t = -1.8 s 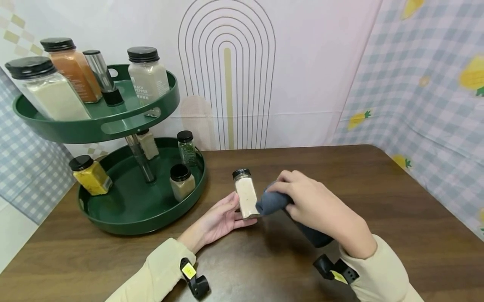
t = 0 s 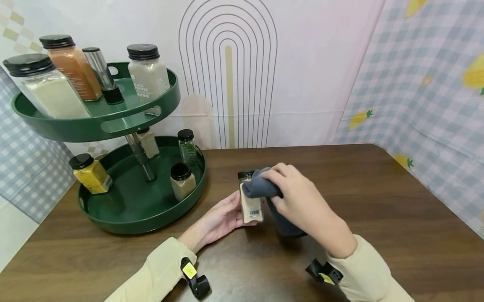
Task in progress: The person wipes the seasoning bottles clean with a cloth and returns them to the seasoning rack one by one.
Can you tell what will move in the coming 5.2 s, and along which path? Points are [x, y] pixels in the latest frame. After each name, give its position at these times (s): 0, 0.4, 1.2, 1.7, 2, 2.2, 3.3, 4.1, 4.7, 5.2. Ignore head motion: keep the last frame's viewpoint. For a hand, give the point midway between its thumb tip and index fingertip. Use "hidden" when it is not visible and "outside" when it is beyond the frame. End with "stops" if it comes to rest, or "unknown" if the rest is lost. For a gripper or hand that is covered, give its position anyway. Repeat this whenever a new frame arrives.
small black-lidded jar of off-white powder: [250, 200] [252, 199] [246, 194] [244, 200] [245, 196] [246, 196] [246, 198] [238, 194] stops
dark blue-gray cloth: [273, 201] [264, 202] [274, 228] [271, 211] [269, 218] [272, 221] [274, 211] [279, 199] [267, 208] [279, 204]
right hand: [268, 186] [264, 197] [275, 220] [268, 199] [272, 210] [276, 215] [273, 197] [279, 193] [266, 198] [278, 193]

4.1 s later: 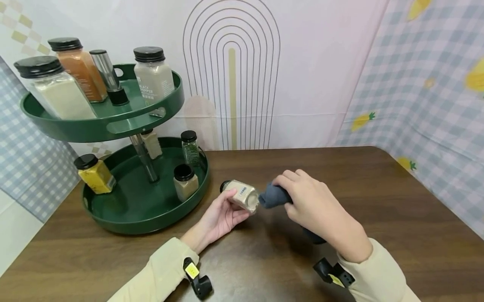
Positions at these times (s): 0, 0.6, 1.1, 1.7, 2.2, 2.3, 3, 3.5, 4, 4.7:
dark blue-gray cloth: [281, 200] [270, 209] [282, 205] [263, 204] [277, 206] [280, 205] [267, 214] [268, 205] [286, 201] [266, 212]
left hand: [243, 193] [241, 190] [241, 189] [245, 189] [243, 189] [241, 190] [237, 185] stops
right hand: [281, 194] [268, 199] [281, 194] [263, 200] [277, 199] [281, 195] [263, 193] [268, 197] [284, 189] [263, 197]

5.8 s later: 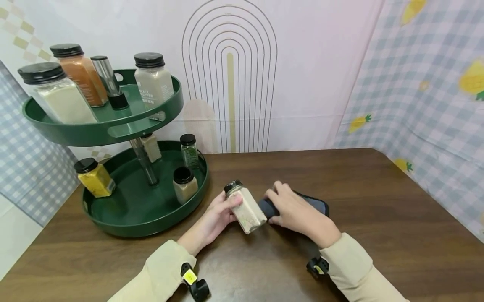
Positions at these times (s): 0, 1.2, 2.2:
small black-lidded jar of off-white powder: [245, 207] [143, 191] [179, 185]
left hand: [245, 193] [153, 184] [186, 183]
right hand: [272, 206] [169, 231] [222, 192]

